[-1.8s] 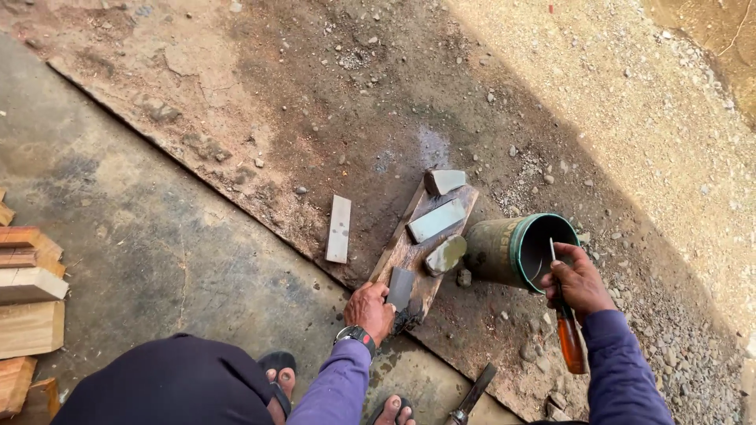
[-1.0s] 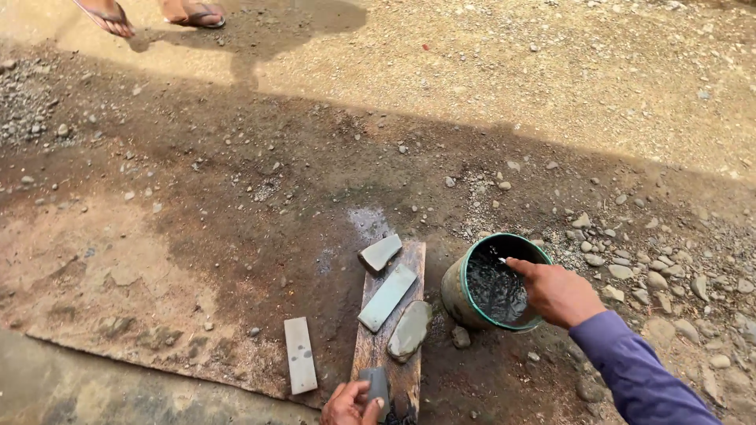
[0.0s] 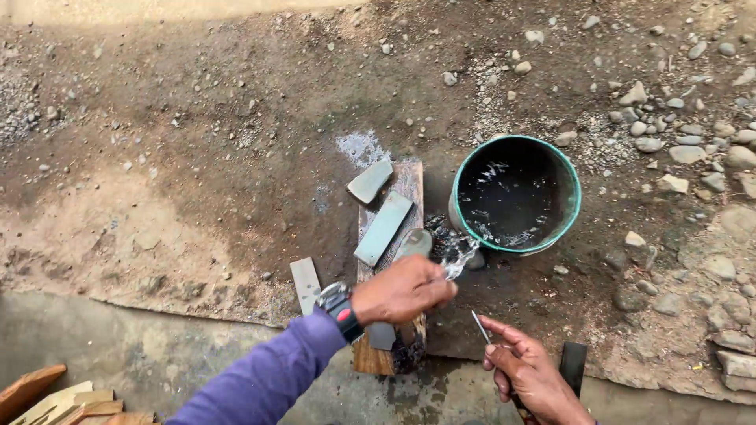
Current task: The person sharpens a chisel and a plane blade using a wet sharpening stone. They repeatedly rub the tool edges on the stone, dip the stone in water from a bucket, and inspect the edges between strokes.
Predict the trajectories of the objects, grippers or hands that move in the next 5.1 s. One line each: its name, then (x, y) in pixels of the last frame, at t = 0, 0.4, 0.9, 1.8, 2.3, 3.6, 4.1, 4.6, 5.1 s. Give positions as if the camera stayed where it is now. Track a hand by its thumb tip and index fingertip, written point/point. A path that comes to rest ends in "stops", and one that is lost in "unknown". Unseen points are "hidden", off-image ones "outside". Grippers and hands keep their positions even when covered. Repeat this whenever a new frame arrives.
narrow chisel with orange-red handle: (508, 378) (458, 375) (446, 398) (449, 424) (448, 424) (431, 412) (430, 403) (429, 418) (418, 370)
small dark gray sharpening stone: (382, 332) (368, 317) (374, 324) (374, 324) (374, 324) (383, 330) (385, 330) (382, 332) (376, 320)
left hand: (453, 285)/(430, 300) (399, 366)/(382, 314) (434, 358)/(435, 348) (441, 365)/(443, 357) (440, 363)/(439, 344) (376, 356)/(366, 340) (376, 353)/(368, 339) stops
right hand: (487, 347)/(481, 320) (442, 333)/(433, 338) (443, 360)/(433, 368) (446, 374)/(435, 384) (444, 377)/(434, 386) (394, 359)/(390, 340) (394, 343)/(393, 325) (394, 348)/(392, 330) (390, 332)/(388, 314)

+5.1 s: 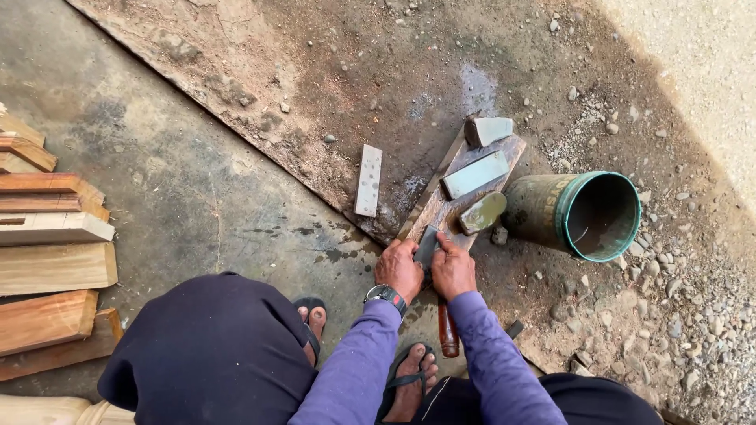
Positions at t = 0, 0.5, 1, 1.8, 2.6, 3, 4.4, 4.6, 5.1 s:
narrow chisel with orange-red handle: (444, 301) (435, 332) (431, 335) (441, 308) (438, 315) (443, 303) (434, 322) (429, 338) (439, 305)
right hand: (437, 262)/(435, 247) (434, 267)/(431, 252) (433, 274)/(432, 257) (435, 266)/(433, 252) (435, 259)/(434, 241) (436, 265)/(434, 247) (435, 262)/(434, 246) (431, 276)/(430, 258) (433, 267)/(433, 251)

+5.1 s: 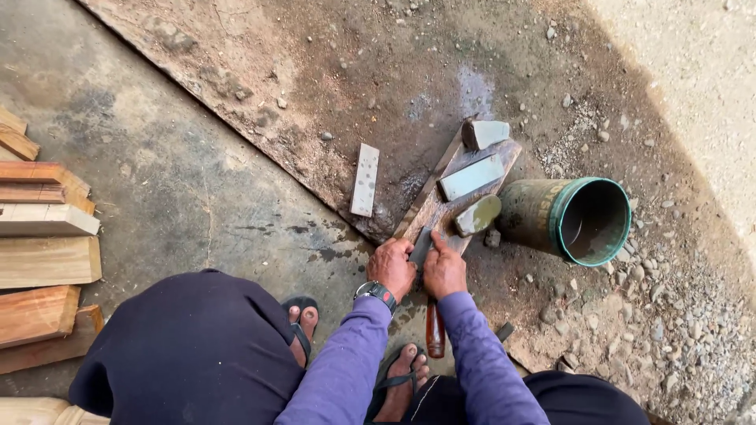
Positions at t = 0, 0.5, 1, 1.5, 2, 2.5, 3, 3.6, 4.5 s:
narrow chisel with orange-red handle: (433, 301) (426, 322) (424, 328) (446, 287) (591, 239) (561, 277) (528, 319) (502, 361) (453, 306)
small dark gray sharpening stone: (422, 248) (424, 249) (424, 249) (425, 248) (426, 251) (427, 252) (436, 256) (453, 268) (428, 252)
left hand: (408, 264)/(410, 252) (410, 263)/(408, 251) (409, 262)/(410, 250) (410, 265)/(410, 253) (413, 266)/(410, 253) (411, 265)/(408, 252) (429, 271)/(422, 253) (525, 318)/(520, 315) (415, 270)/(404, 258)
right hand: (429, 263)/(429, 247) (426, 260)/(425, 243) (425, 267)/(423, 250) (446, 239)/(444, 221) (580, 227)/(571, 208) (558, 221)/(557, 215) (535, 290)/(520, 290) (514, 322)/(493, 317) (444, 270)/(437, 251)

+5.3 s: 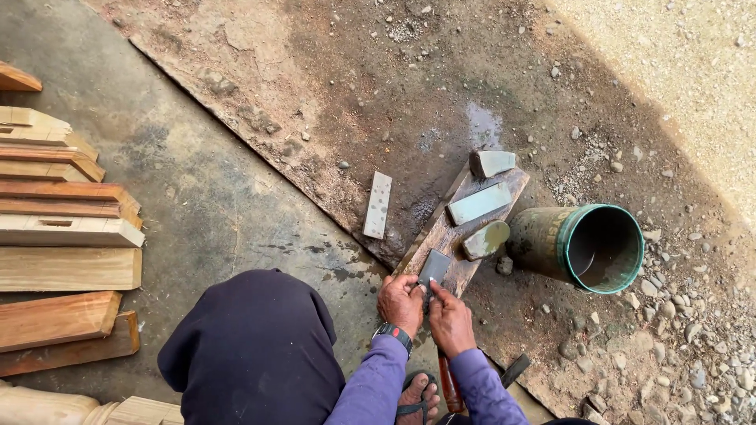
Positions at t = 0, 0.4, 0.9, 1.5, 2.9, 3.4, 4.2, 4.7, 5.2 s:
narrow chisel with orange-red handle: (442, 352) (443, 337) (436, 357) (438, 349) (441, 347) (440, 343) (445, 329) (436, 351) (439, 344)

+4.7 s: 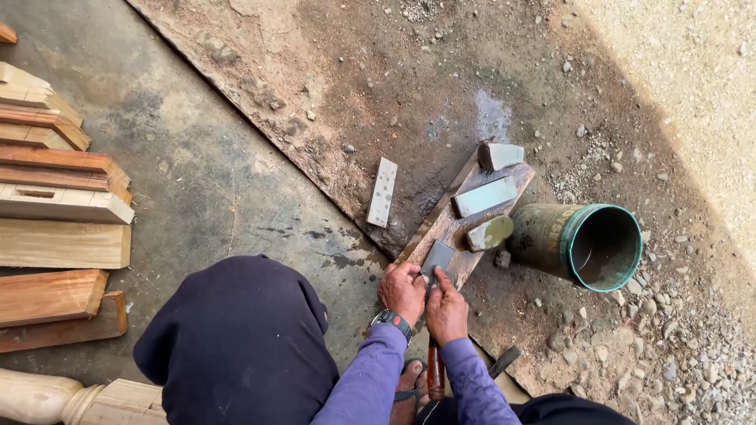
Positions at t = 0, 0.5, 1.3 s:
narrow chisel with orange-red handle: (435, 342) (438, 335) (446, 320)

